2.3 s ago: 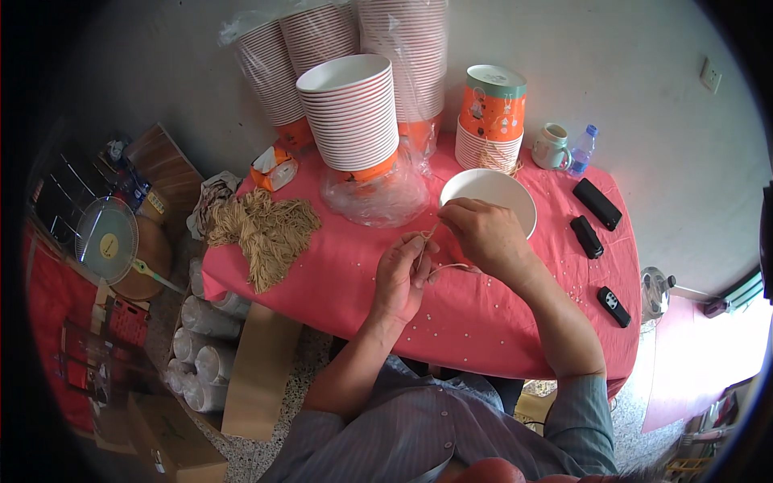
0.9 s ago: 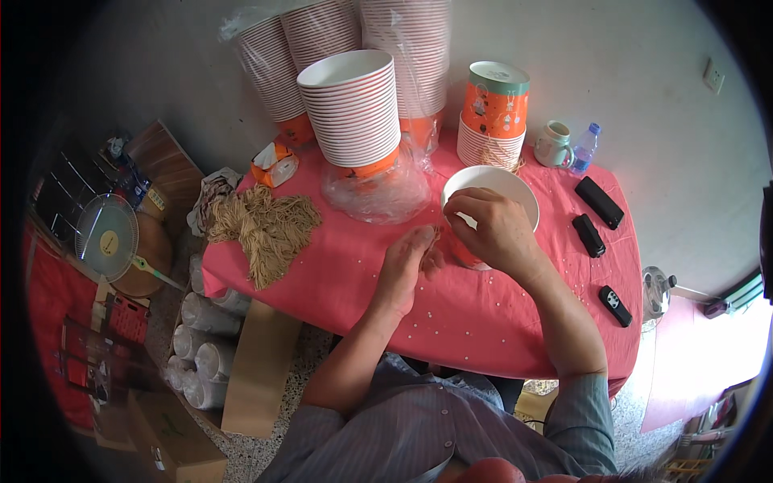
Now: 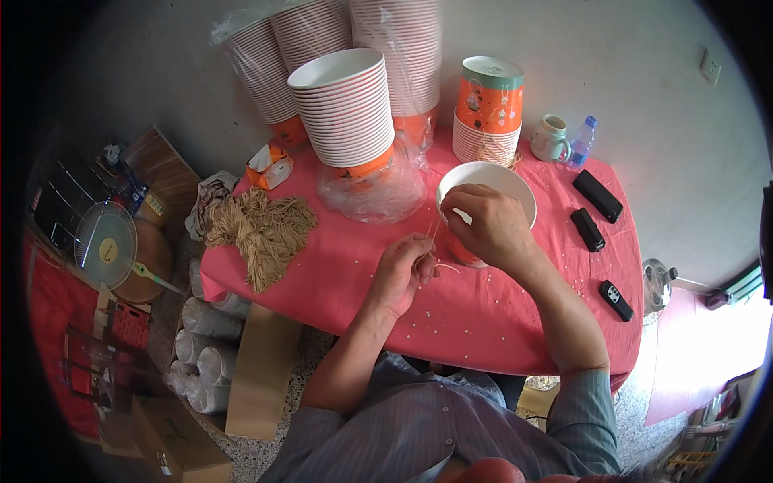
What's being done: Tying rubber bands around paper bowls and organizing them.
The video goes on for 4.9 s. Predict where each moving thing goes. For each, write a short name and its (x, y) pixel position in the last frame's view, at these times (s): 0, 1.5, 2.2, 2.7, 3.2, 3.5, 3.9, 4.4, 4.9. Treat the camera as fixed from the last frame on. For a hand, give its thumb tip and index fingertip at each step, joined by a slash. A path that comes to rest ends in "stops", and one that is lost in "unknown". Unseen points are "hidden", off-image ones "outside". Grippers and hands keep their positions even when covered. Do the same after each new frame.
orange paper bucket with white inside: (487, 208) (486, 205) (487, 206) (486, 201) (463, 184) (465, 187) (476, 198) (472, 207) (449, 209)
thin tan string: (434, 229) (428, 242) (433, 245) (435, 252) (432, 251) (433, 217) (447, 228) (446, 230) (419, 170)
left hand: (427, 240)/(429, 251) (424, 250)/(421, 241) (429, 250)/(427, 241) (429, 258)/(432, 255) (414, 281)/(421, 283) (418, 226)/(423, 231) (457, 184)/(455, 181) (449, 184)/(446, 178) (396, 131)/(400, 132)
right hand: (453, 213)/(452, 209) (442, 239)/(445, 230) (443, 238)/(443, 229) (446, 233)/(442, 216) (464, 213)/(457, 199) (465, 221)/(461, 205) (453, 211)/(449, 198) (453, 213)/(446, 205) (476, 249)/(473, 247)

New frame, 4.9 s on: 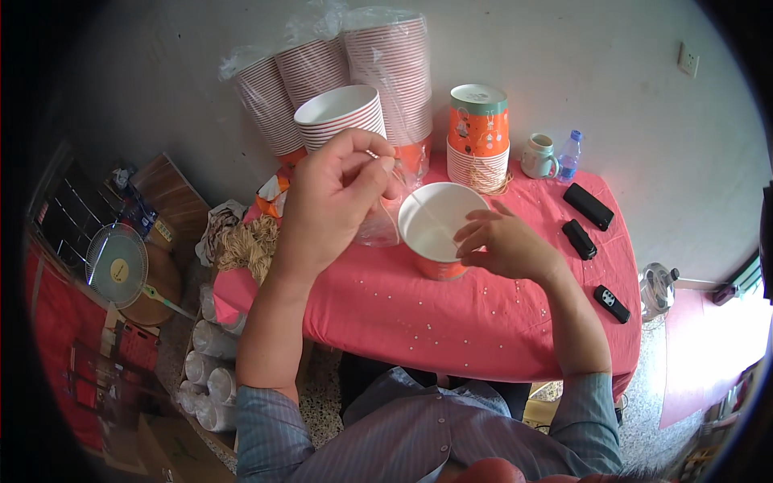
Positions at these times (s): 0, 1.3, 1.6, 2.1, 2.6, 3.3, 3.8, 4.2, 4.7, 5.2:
orange paper bucket with white inside: (443, 228) (475, 224) (475, 224) (475, 224) (475, 224) (475, 224) (475, 228) (473, 228) (479, 223) (464, 236)
thin tan string: (408, 193) (452, 210) (458, 224) (437, 228) (435, 227) (493, 220) (499, 232) (495, 226) hidden hidden
left hand: (388, 162)/(392, 163) (419, 225)/(422, 223) (420, 227)/(423, 223) (433, 232)/(436, 217) (431, 231)/(433, 215) (414, 197)/(412, 194) (430, 197)/(437, 202) (420, 203)/(429, 207) (460, 247)/(461, 198) (469, 249)/(462, 194)
right hand: (470, 263)/(466, 261) (486, 199)/(484, 203) (496, 221)/(497, 217) (451, 242)/(450, 230) (448, 243)/(446, 225) (487, 191)/(489, 186) (486, 198)/(488, 197) (486, 198)/(486, 199) (489, 202)/(486, 203) (483, 210)/(479, 210)

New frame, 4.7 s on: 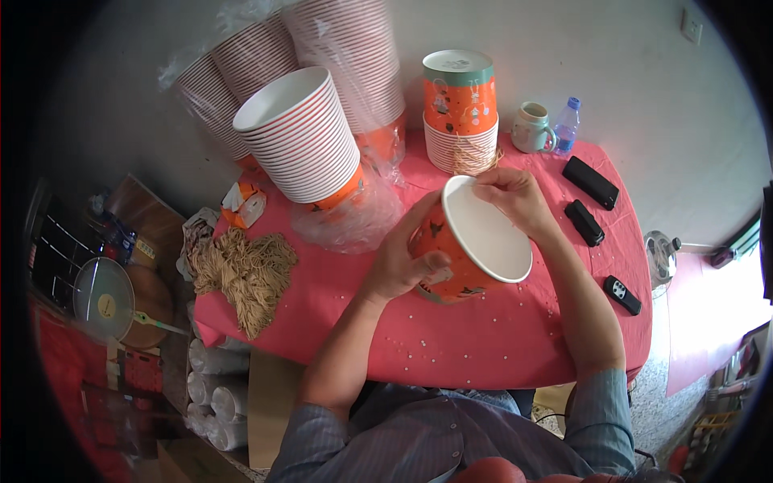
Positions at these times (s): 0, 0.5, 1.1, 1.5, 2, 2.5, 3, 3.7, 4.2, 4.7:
orange paper bucket with white inside: (471, 239) (454, 260) (458, 297) (471, 292) (472, 297) (462, 304) (455, 308) (438, 281) (460, 290) (460, 290)
thin tan string: hidden hidden hidden (445, 238) (441, 244) hidden hidden hidden (412, 315) (413, 308)
left hand: (449, 265)/(443, 192) (460, 264)/(445, 193) (438, 273)/(442, 247) (406, 315)/(413, 307) (401, 321)/(418, 320) (390, 326)/(405, 316) (393, 333)/(418, 326) (384, 300)/(381, 272) (399, 312)/(401, 286) (402, 316)/(396, 282)
right hand: (478, 191)/(474, 191) (471, 199)/(466, 200) (458, 224)/(451, 221) (458, 239)/(456, 228) (457, 241)/(459, 236) (447, 274)/(449, 268) (444, 268)/(449, 264) (434, 261)/(437, 256) (428, 322)/(423, 316) (426, 293)/(424, 290)

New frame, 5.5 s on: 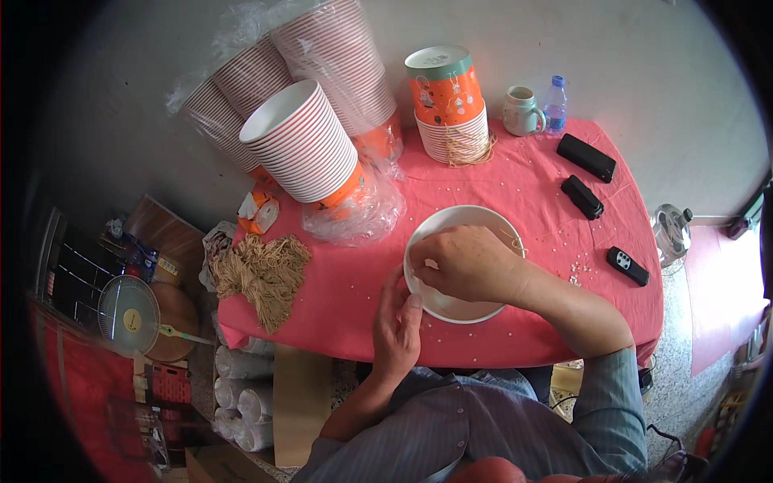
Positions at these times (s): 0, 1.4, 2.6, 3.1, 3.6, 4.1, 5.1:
orange paper bucket with white inside: (464, 264) (461, 264) (445, 272) stops
thin tan string: (414, 277) (389, 274) (408, 253) (422, 263) (425, 255) (415, 259) (404, 283)
left hand: (416, 295)/(404, 265) (373, 276)/(376, 275) (395, 264)/(397, 267) (409, 265)/(408, 267) (410, 275)/(416, 275) (412, 261)/(415, 265) (400, 276)/(411, 273)
right hand: (426, 271)/(426, 270) (431, 274)/(427, 268) (450, 282)/(437, 254) (444, 263)/(443, 255) (444, 218)/(436, 201) (428, 264)/(431, 255) (419, 282)/(411, 275)

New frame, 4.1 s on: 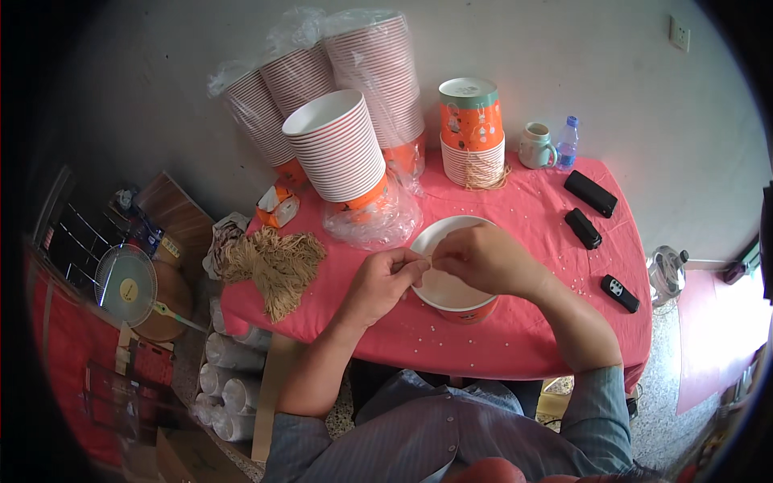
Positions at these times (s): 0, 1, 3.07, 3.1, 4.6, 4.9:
thin tan string: (430, 263) (419, 282) (422, 287) (422, 287) (422, 276) (422, 268)
left hand: (427, 265)/(429, 270) (416, 276)/(425, 274) (414, 288)/(423, 303) (414, 288)/(423, 303) (400, 279)/(414, 286) (397, 280)/(411, 285)
right hand: (442, 268)/(444, 262) (433, 281)/(426, 275) (431, 283)/(426, 275) (431, 282)/(426, 274) (441, 277)/(433, 272) (447, 265)/(437, 255)

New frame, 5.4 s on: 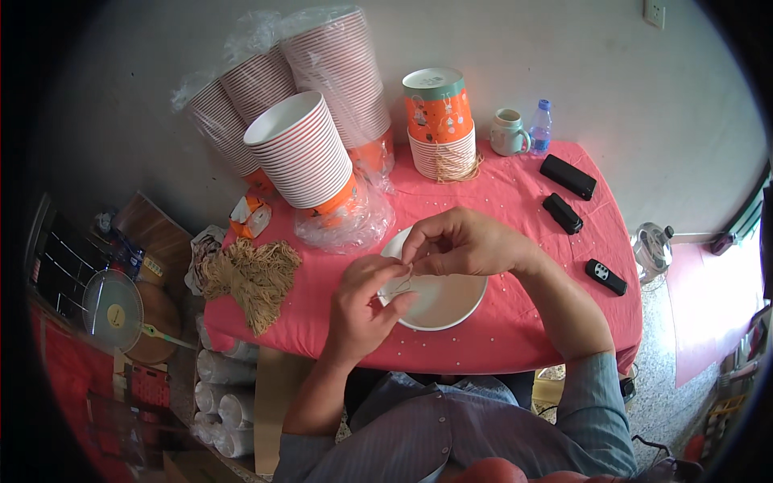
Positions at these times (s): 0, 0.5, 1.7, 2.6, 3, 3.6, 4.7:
orange paper bucket with white inside: (432, 278) (432, 278) (432, 278) (432, 278) (422, 275) (376, 267) (408, 160)
thin tan string: (407, 278) (411, 261) (403, 284) (418, 289) (407, 292) hidden hidden
left hand: (413, 290)/(406, 269) (397, 274)/(395, 272) (384, 284)/(386, 275) (395, 314)/(398, 297) (404, 300)/(397, 284) (359, 207)/(359, 204) (391, 206)/(406, 196)
right hand: (419, 270)/(407, 266) (426, 249)/(414, 244) (409, 278)/(404, 275) (415, 277)/(410, 278) (432, 291)/(421, 287) (431, 297)/(411, 243) (475, 130)/(462, 147)

